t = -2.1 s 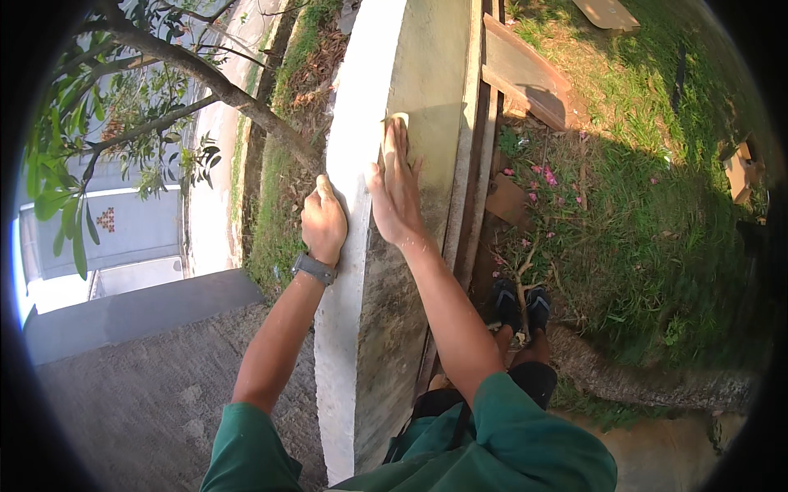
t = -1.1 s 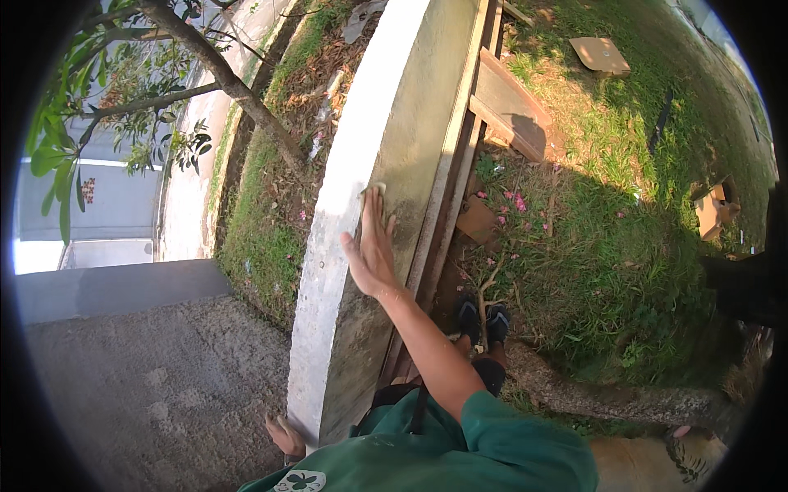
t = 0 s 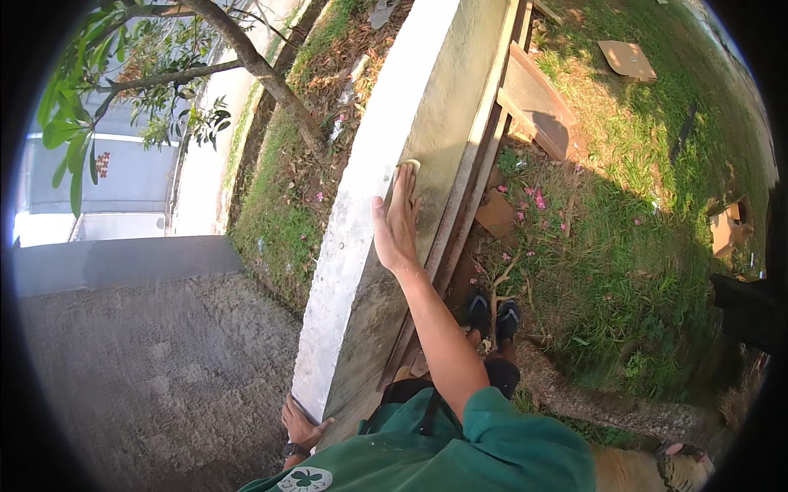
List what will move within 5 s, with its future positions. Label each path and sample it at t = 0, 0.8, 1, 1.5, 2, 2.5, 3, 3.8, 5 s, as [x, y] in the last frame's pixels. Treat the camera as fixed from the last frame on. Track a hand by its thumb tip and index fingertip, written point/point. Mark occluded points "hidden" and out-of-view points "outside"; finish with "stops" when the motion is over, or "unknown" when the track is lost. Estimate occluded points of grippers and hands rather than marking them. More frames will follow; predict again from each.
small folded piece of sandpaper: [408, 170] [433, 174] [391, 233] [430, 193] [422, 189] [446, 187] [387, 252] [423, 162] [428, 238]
left hand: [334, 422]/[286, 396] [368, 129]/[364, 127] [359, 131]/[351, 126] [349, 127]/[354, 130] [341, 130]/[348, 133] [344, 130]/[349, 136] [343, 128]/[351, 139] [348, 128]/[347, 146] [350, 128]/[349, 140]
right hand: [365, 217]/[401, 184] [403, 218]/[422, 195] [375, 241]/[405, 214] [398, 209]/[419, 195] [404, 199]/[424, 184] [414, 202]/[436, 193] [378, 253]/[402, 231] [399, 194]/[419, 175] [413, 233]/[433, 224]

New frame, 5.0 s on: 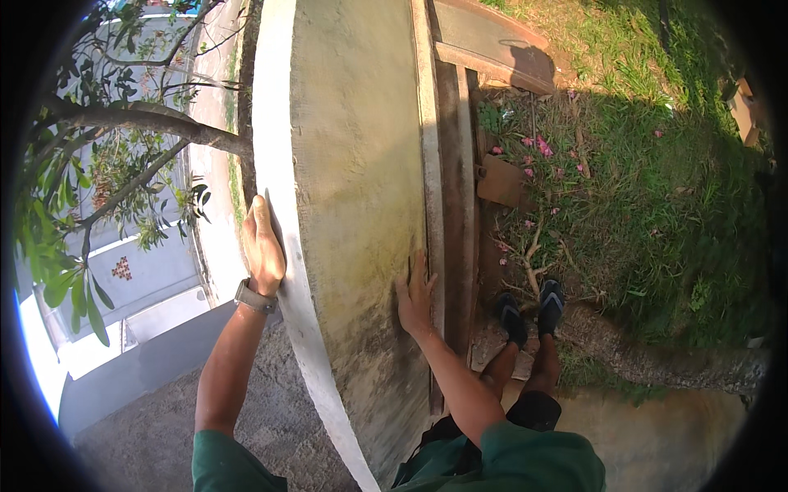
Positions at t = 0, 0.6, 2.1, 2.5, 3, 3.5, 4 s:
small folded piece of sandpaper: [417, 258] [412, 224] [400, 241] [383, 187] [347, 238] [398, 320] [381, 280]
left hand: [256, 197]/[275, 199] [258, 202]/[272, 194] [259, 201]/[281, 208] [265, 195]/[284, 203] [277, 190]/[284, 192] [270, 191]/[282, 206] [266, 190]/[281, 201]
right hand: [397, 262]/[420, 238] [384, 284]/[403, 254] [383, 242]/[410, 210] [352, 229]/[385, 189] [323, 285]/[352, 230] [372, 317]/[398, 286] [364, 303]/[391, 262]

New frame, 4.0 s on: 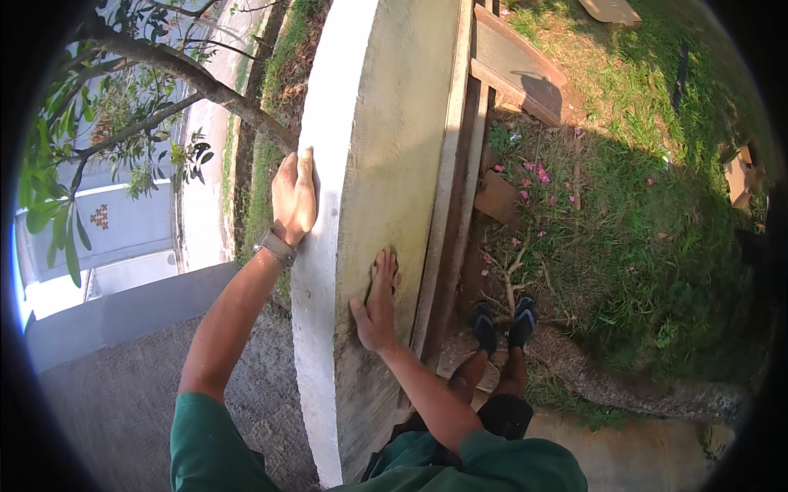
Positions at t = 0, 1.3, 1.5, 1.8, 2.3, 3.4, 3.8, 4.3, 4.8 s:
small folded piece of sandpaper: [385, 260] [345, 312] [351, 289] [343, 413] [354, 409] [359, 375] [390, 353] [392, 357] [396, 357]
left hand: [304, 149]/[308, 164] [297, 361]/[311, 350] [296, 359]/[310, 347] [297, 357]/[311, 345] [296, 351]/[316, 344] [285, 358]/[298, 349] [270, 353]/[281, 346] stops
right hand: [366, 279]/[397, 245] [319, 363]/[356, 302] [325, 326]/[365, 262] [326, 422]/[353, 378] [339, 431]/[364, 392] [340, 402]/[364, 350] [360, 370]/[392, 337] [388, 369]/[394, 354] [390, 360]/[400, 341]

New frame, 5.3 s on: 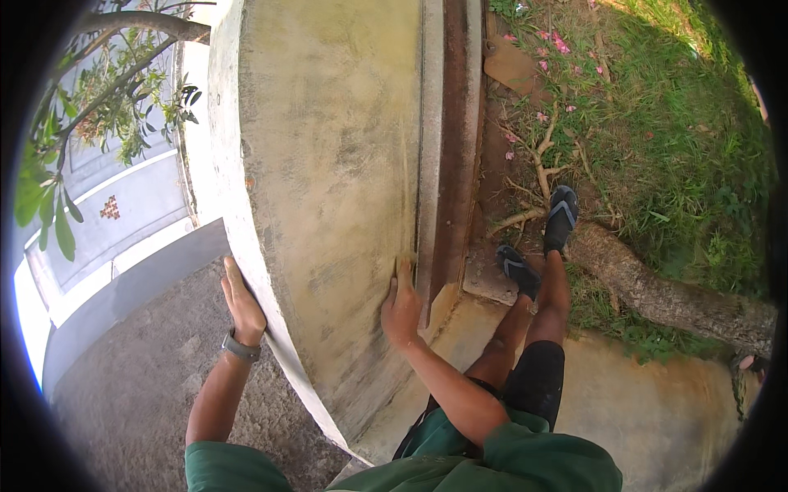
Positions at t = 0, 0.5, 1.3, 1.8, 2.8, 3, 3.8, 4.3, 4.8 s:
small folded piece of sandpaper: [405, 266] [412, 263] [385, 296] [391, 253] [408, 224] [341, 300] [341, 247] [414, 184] [330, 264]
left hand: [225, 262]/[239, 249] [235, 267]/[230, 249] [218, 220]/[234, 212] [258, 86]/[209, 84] [253, 88]/[210, 77] [249, 90]/[211, 79] [245, 95]/[207, 87] [249, 91]/[209, 85] [219, 103]/[213, 78]
right hand: [396, 283]/[406, 256] [409, 268]/[413, 243] [383, 278]/[388, 249] [378, 298]/[384, 271] [381, 277]/[393, 250] [365, 288]/[368, 261] [359, 251]/[366, 221] [349, 249]/[358, 219] [356, 260]/[366, 224]

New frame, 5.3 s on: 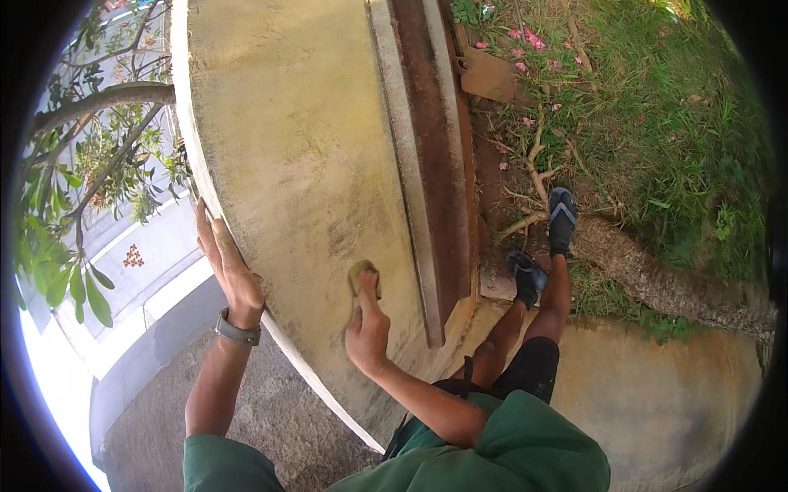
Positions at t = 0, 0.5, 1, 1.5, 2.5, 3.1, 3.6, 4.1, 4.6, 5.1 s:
small folded piece of sandpaper: [363, 278] [397, 230] [352, 243] [311, 283] [378, 199] [292, 252] [369, 192] [337, 271] [363, 254] [281, 189]
right hand: [368, 299]/[371, 268] [363, 287]/[367, 254] [354, 276]/[353, 238] [343, 277]/[327, 241] [345, 259]/[341, 229] [312, 264]/[285, 222] [357, 255]/[351, 218] [351, 302]/[336, 267] [359, 297]/[354, 255] [323, 208]/[310, 161]

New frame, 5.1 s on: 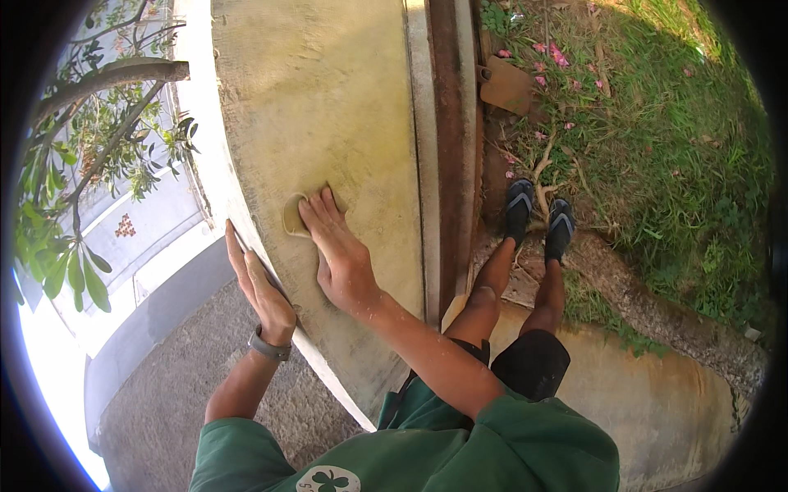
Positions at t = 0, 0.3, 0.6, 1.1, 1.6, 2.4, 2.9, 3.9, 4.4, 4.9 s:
small folded piece of sandpaper: [310, 212] [326, 259] [394, 255] [391, 97] [385, 173] outside [467, 159] [376, 273] [384, 123] [357, 85]
left hand: [244, 252]/[232, 220] [248, 255]/[236, 224] [253, 255]/[235, 224] [270, 253]/[245, 223] [290, 247]/[254, 217] [293, 260]/[257, 242] [514, 185]/[482, 176] [364, 280]/[370, 282] [363, 117]/[373, 134] [333, 58]/[344, 83]
right hand: [350, 231]/[341, 188] [357, 265]/[346, 235] [392, 230]/[397, 203] [391, 160]/[394, 149] [385, 182]/[385, 174] [376, 21]/[365, 18] [477, 137]/[460, 151] [195, 108]/[203, 98] [201, 118]/[208, 112] unknown

